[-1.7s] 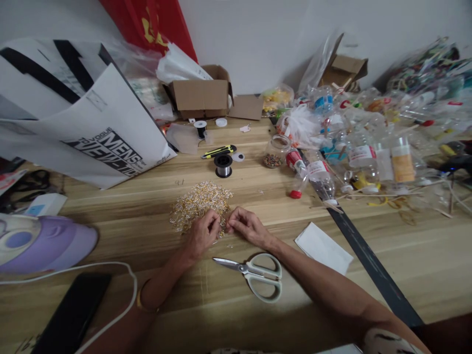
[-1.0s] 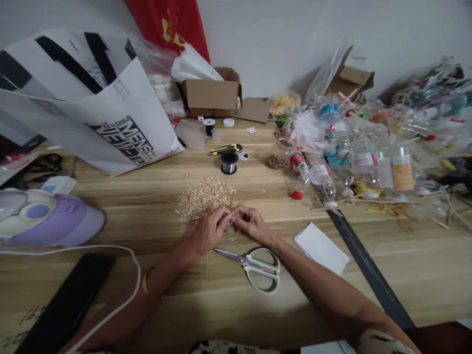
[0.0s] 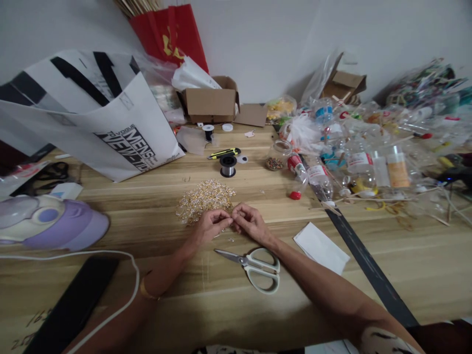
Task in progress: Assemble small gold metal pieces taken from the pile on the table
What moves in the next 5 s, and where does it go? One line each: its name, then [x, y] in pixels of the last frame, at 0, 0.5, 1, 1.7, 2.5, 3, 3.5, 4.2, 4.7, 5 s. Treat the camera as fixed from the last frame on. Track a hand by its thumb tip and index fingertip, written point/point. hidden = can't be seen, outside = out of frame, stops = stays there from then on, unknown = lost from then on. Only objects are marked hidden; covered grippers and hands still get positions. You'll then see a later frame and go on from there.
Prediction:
small gold beaded wire piece: [232, 218] [229, 219] [229, 219] [229, 221] [229, 221] [223, 219] [224, 220] [222, 217] [225, 217] [226, 219]
left hand: [234, 221]/[233, 224] [232, 221]/[230, 223] [230, 222]/[229, 224] [228, 223]/[230, 224] [228, 226]/[228, 228] [225, 220]/[223, 222] [226, 221]/[224, 222] [223, 213]/[221, 217] [226, 215]/[224, 218] [228, 217]/[226, 220]
right hand: [233, 215]/[234, 219] [231, 218]/[232, 222] [231, 217]/[233, 222] [231, 215]/[232, 220] [233, 212]/[236, 215] [247, 217]/[241, 209] [258, 275]/[241, 258] [253, 286]/[245, 251] [244, 286]/[239, 253] [239, 278]/[236, 253]

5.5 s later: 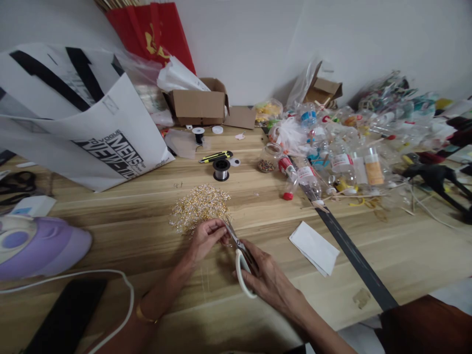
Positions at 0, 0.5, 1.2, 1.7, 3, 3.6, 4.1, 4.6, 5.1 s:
white-handled scissors: [243, 256] [243, 253] [243, 254] [247, 257] [247, 259] [246, 256] [246, 257] [253, 266] [242, 293]
left hand: [232, 228]/[229, 234] [233, 230]/[231, 235] [233, 232]/[230, 236] [228, 226]/[227, 228] [225, 221]/[220, 223] [228, 224]/[223, 227] [229, 224]/[223, 228] [221, 217]/[217, 221] [227, 227]/[221, 221]
right hand: [239, 272]/[235, 243] [241, 268]/[236, 241] [242, 269]/[237, 242] [243, 273]/[239, 251] [250, 266]/[237, 264] [246, 261]/[239, 261] [244, 262]/[244, 264] [253, 282]/[244, 268] [249, 293]/[236, 287]

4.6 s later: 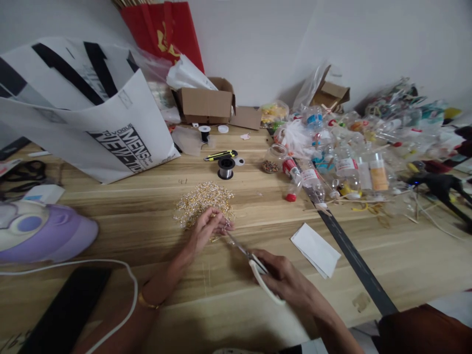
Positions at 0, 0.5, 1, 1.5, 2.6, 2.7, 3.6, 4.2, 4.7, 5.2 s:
white-handled scissors: [254, 264] [243, 289] [248, 289] stops
small gold beaded wire piece: [224, 220] [228, 223] [230, 223] [229, 222] [232, 224] [232, 224] [238, 222] [230, 232] [223, 244] [223, 249]
left hand: [226, 213]/[221, 218] [231, 224]/[225, 217] [231, 224]/[227, 218] [228, 222]/[227, 218] [230, 225]/[230, 217] [231, 225]/[230, 219] [234, 226]/[238, 221] [230, 235]/[230, 237] [218, 243]/[218, 248] [215, 251]/[216, 253]
right hand: [255, 277]/[247, 264] [251, 289]/[238, 282] [228, 234]/[230, 222] [230, 227]/[230, 223] [233, 232]/[233, 227] [233, 230]/[234, 227] [244, 223]/[243, 227] [234, 235]/[231, 233] [230, 247]/[229, 249] [232, 255]/[237, 256]

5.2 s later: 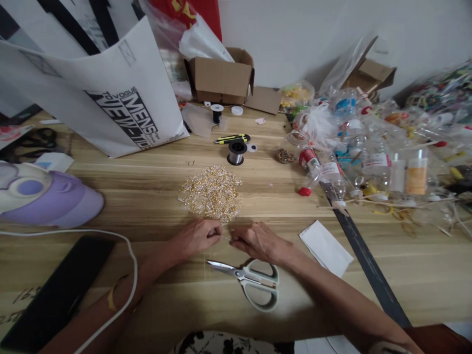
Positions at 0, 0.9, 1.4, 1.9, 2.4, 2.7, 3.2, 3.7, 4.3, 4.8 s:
left hand: [217, 237]/[218, 239] [213, 239]/[214, 241] [210, 238]/[213, 240] [210, 236]/[211, 239] [207, 233]/[209, 236] [208, 233]/[210, 236] [220, 235]/[217, 240] [212, 236]/[213, 238] [205, 234]/[205, 240] [202, 235]/[202, 239]

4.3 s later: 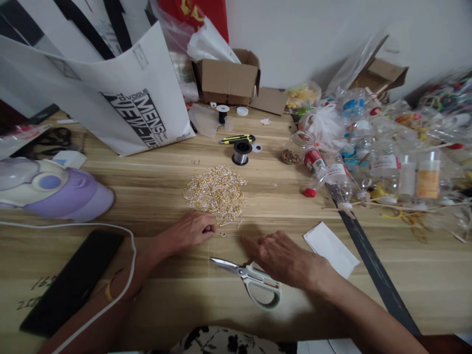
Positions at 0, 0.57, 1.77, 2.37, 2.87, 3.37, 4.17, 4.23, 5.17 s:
small gold beaded wire piece: [226, 232] [226, 232] [226, 232] [226, 232] [226, 232] [226, 232] [238, 218] [239, 216] [239, 213]
left hand: [210, 232]/[210, 237] [207, 232]/[206, 237] [202, 230]/[201, 235] [198, 229]/[199, 235] [202, 223]/[197, 229] [219, 215]/[215, 221] [235, 206]/[246, 194] [237, 207]/[247, 195] [241, 213]/[239, 215]
right hand: [263, 258]/[252, 255] [261, 258]/[254, 254] [261, 260]/[248, 251] [261, 261]/[252, 253] [261, 247]/[259, 242] [254, 203]/[255, 205] [252, 210]/[251, 212] [250, 211]/[250, 214] [244, 218]/[239, 216]

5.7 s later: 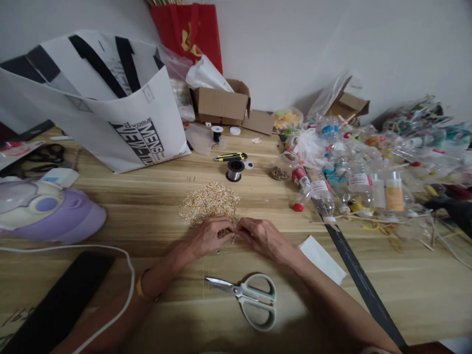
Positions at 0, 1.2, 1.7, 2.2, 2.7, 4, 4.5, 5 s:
left hand: [235, 233]/[235, 235] [231, 225]/[231, 228] [231, 227]/[232, 230] [235, 227]/[236, 221] [233, 224]/[234, 223] [238, 226]/[237, 232] [232, 227]/[231, 233] [231, 232]/[230, 237]
right hand: [240, 233]/[239, 234] [244, 231]/[243, 238] [243, 214]/[238, 213] [244, 223]/[235, 224] [245, 229]/[242, 232] [243, 229]/[242, 230] [244, 232]/[243, 236] [236, 235]/[234, 235]

